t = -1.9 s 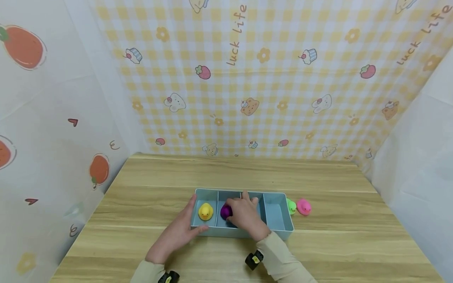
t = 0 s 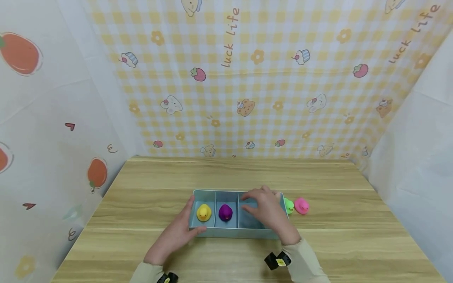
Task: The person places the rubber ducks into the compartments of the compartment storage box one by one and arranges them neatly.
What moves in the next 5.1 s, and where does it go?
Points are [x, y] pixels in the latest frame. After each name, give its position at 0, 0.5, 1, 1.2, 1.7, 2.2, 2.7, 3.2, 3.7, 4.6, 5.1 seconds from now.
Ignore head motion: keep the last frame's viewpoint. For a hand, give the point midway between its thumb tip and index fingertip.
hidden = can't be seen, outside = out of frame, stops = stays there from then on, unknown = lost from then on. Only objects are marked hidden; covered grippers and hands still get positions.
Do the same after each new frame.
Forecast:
right hand: [239, 206] [248, 204] [263, 203] [270, 202] [284, 199] [295, 200] [300, 203] [301, 208] [300, 208] [302, 208] [303, 204]

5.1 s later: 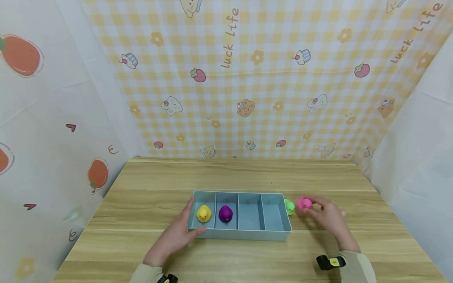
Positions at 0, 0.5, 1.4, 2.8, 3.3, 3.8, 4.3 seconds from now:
pink rubber duck: [305, 204] [304, 200] [294, 199] [269, 203] [260, 204] [252, 208] [249, 212]
right hand: [303, 205] [302, 201] [292, 200] [267, 206] [258, 208] [250, 213] [246, 218]

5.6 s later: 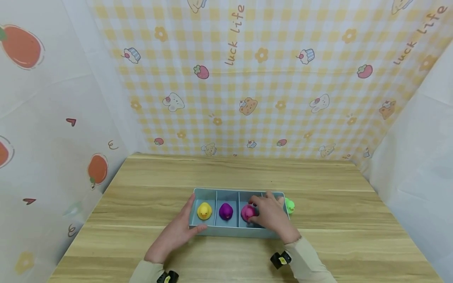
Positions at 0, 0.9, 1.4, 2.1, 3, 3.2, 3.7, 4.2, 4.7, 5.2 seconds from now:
right hand: [246, 215] [251, 209] [258, 208] [276, 205] [289, 204] [289, 205] [287, 207] [287, 208] [290, 206] [295, 202]

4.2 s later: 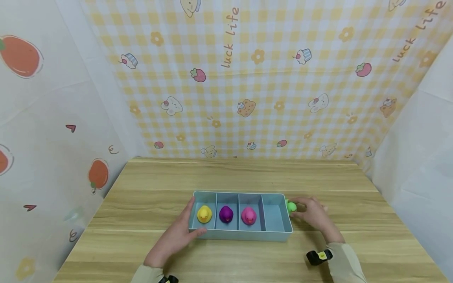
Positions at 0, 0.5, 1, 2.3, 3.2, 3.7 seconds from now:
green rubber duck: [291, 207] [293, 206] [295, 201] [283, 202] [271, 210] [271, 213]
right hand: [288, 210] [291, 208] [295, 204] [283, 205] [271, 215] [268, 218]

